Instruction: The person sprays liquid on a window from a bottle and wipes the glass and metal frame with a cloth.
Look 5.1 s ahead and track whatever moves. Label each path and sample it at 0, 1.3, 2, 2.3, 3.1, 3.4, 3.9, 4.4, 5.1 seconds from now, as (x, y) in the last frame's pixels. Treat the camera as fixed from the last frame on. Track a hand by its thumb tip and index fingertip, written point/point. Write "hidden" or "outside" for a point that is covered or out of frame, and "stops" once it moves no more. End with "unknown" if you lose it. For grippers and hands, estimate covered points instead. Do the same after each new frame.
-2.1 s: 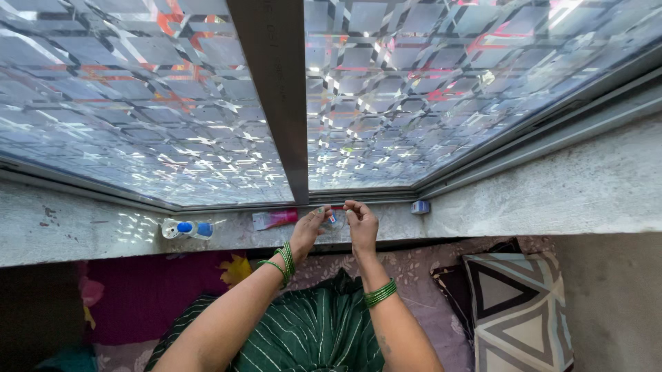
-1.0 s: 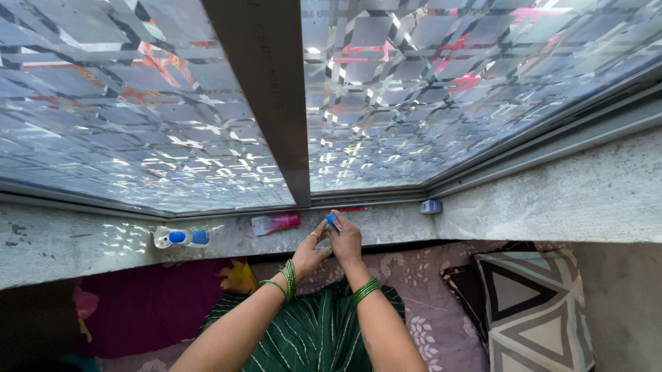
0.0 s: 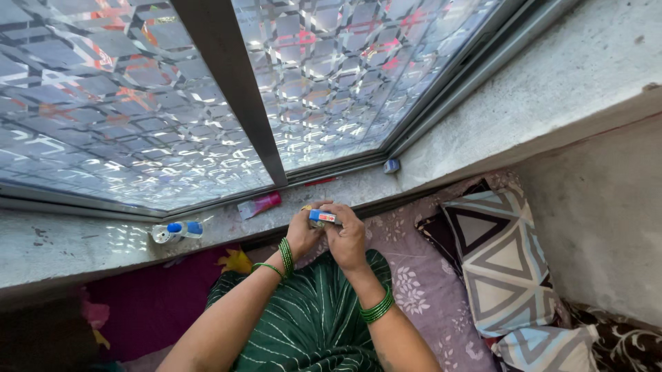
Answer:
clear spray bottle with blue head: (322, 219) (323, 245) (432, 304) (487, 319) (565, 367) outside outside (499, 324) (451, 256)
left hand: (327, 223)/(329, 203) (337, 259)/(327, 222) (438, 303)/(427, 267) (490, 316)/(481, 283) outside/(552, 350) outside outside (512, 350)/(510, 309) (466, 273)/(451, 239)
right hand: (324, 221)/(324, 207) (340, 239)/(337, 219) (459, 308)/(460, 263) (516, 321)/(525, 271) outside/(599, 332) outside outside (519, 338)/(534, 285) (439, 283)/(473, 203)

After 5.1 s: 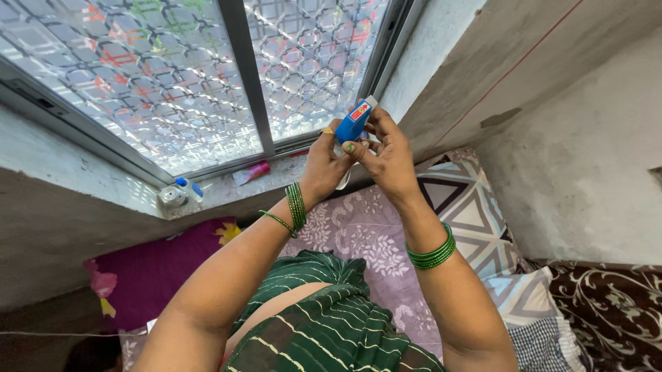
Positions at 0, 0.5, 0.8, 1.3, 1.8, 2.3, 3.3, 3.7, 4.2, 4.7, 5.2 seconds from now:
clear spray bottle with blue head: (350, 129) (377, 122) (393, 124) (419, 115) (410, 90) (387, 54) outside outside outside outside outside
left hand: (364, 147)/(357, 131) (389, 139)/(380, 120) (405, 140)/(394, 126) (417, 145)/(412, 113) (407, 129)/(398, 95) (384, 93)/(369, 55) outside outside outside outside outside
right hand: (345, 147)/(364, 103) (370, 137)/(391, 86) (388, 137)/(406, 91) (420, 121)/(441, 77) (432, 86)/(441, 38) (412, 37)/(405, 2) outside outside outside outside outside

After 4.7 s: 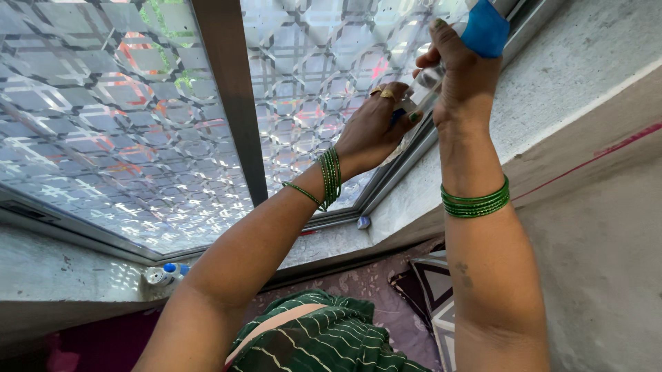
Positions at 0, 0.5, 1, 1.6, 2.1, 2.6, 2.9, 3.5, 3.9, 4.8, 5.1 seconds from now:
clear spray bottle with blue head: (445, 67) (465, 51) (451, 48) (372, 75) (385, 152) (410, 183) (386, 201) (294, 219) (262, 237) (265, 263) (270, 265)
left hand: (415, 117)/(405, 92) (437, 100)/(428, 77) (423, 97)/(411, 67) (358, 131)/(342, 103) (364, 185)/(357, 164) (385, 211)/(379, 184) (368, 240)/(361, 201) (305, 240)/(291, 213) (272, 252)/(261, 233) (267, 270)/(262, 254) (269, 272)/(269, 256)
right hand: (439, 25)/(443, 32) (477, 7)/(477, 8) outside/(457, 0) (351, 37)/(361, 45) (375, 119)/(395, 109) (412, 152)/(415, 155) (375, 178)/(381, 177) (277, 218)/(288, 204) (278, 235)/(276, 219) (274, 262)/(273, 260) (279, 261)/(275, 260)

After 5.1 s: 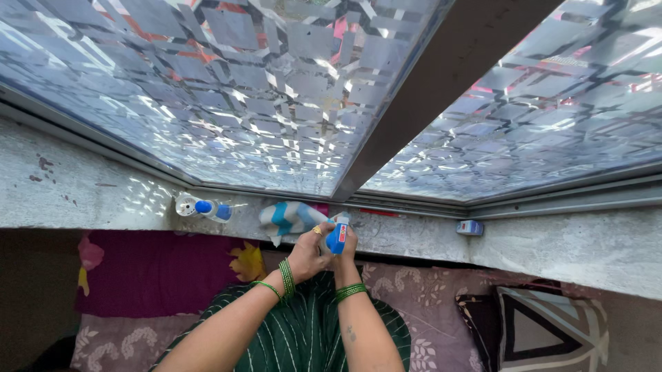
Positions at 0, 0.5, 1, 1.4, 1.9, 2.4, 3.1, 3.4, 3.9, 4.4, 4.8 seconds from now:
clear spray bottle with blue head: (334, 241) (365, 257) (493, 316) outside hidden hidden hidden hidden hidden hidden hidden
teal and white cloth: (291, 219) (393, 234) (643, 345) hidden hidden hidden hidden hidden hidden hidden hidden
left hand: (331, 251)/(337, 226) (366, 277)/(366, 244) (489, 356)/(516, 295) outside unknown
right hand: (342, 221)/(337, 216) (384, 248)/(383, 236) (536, 324)/(582, 275) outside outside unknown

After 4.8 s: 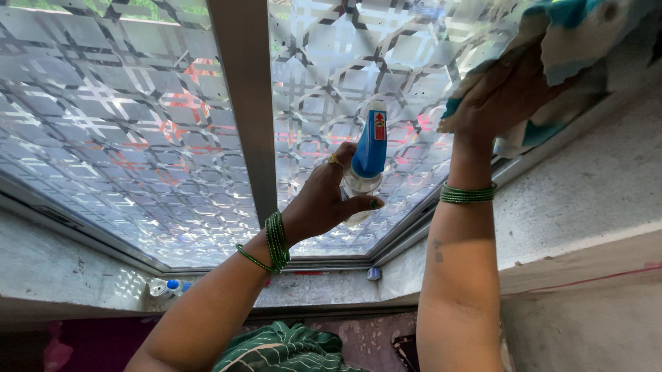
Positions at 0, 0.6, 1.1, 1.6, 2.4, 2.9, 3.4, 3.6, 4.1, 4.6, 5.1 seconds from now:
clear spray bottle with blue head: (365, 167) (343, 167) (304, 173) (286, 182) (295, 176) (287, 160) (284, 163) (285, 164) (286, 163) (287, 168) (282, 168)
teal and white cloth: (548, 67) (416, 95) (391, 70) (378, 77) (366, 94) (437, 65) (369, 116) (368, 82) (449, 46) (458, 105) (407, 59)
left hand: (381, 204)/(366, 154) (357, 200)/(344, 158) (321, 198)/(308, 155) (285, 182)/(287, 142) (315, 181)/(306, 144) (316, 158)/(307, 131) (304, 169)/(306, 145) (305, 170)/(307, 148) (312, 164)/(308, 140) (314, 168)/(310, 144) (303, 172)/(305, 148)
right hand: (500, 65)/(554, 35) (349, 96)/(376, 65) (305, 71)/(317, 38) (315, 85)/(326, 44) (322, 104)/(325, 79) (352, 69)/(410, 27) (307, 120)/(345, 86) (302, 104)/(314, 71) (356, 60)/(383, 5) (396, 106)/(434, 91) (302, 46)/(323, 12)

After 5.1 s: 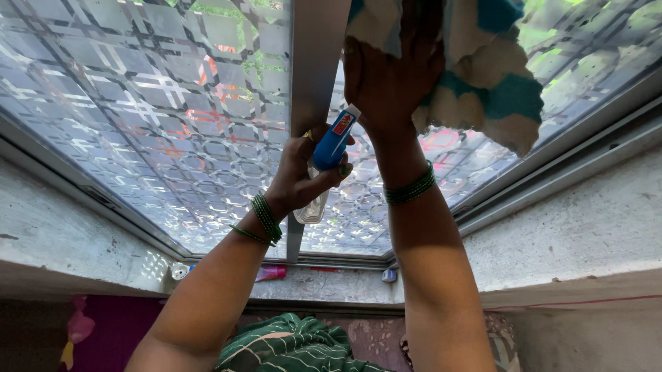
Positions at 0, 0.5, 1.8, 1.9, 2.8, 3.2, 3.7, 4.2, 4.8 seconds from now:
clear spray bottle with blue head: (325, 164) (328, 164) (329, 134) (330, 133) (333, 107) (338, 106) (348, 113) (361, 115) (382, 102)
teal and white cloth: (460, 62) (417, 80) outside outside outside outside outside outside outside
left hand: (346, 169)/(348, 146) (352, 169)/(351, 149) (357, 137)/(360, 105) (361, 136)/(362, 104) (362, 110)/(367, 77) (366, 107)/(371, 78) (376, 114)/(382, 91) (387, 117)/(396, 88) (409, 106)/(418, 71)
right hand: (354, 45)/(378, 13) (337, 102)/(344, 83) outside outside outside outside outside outside outside

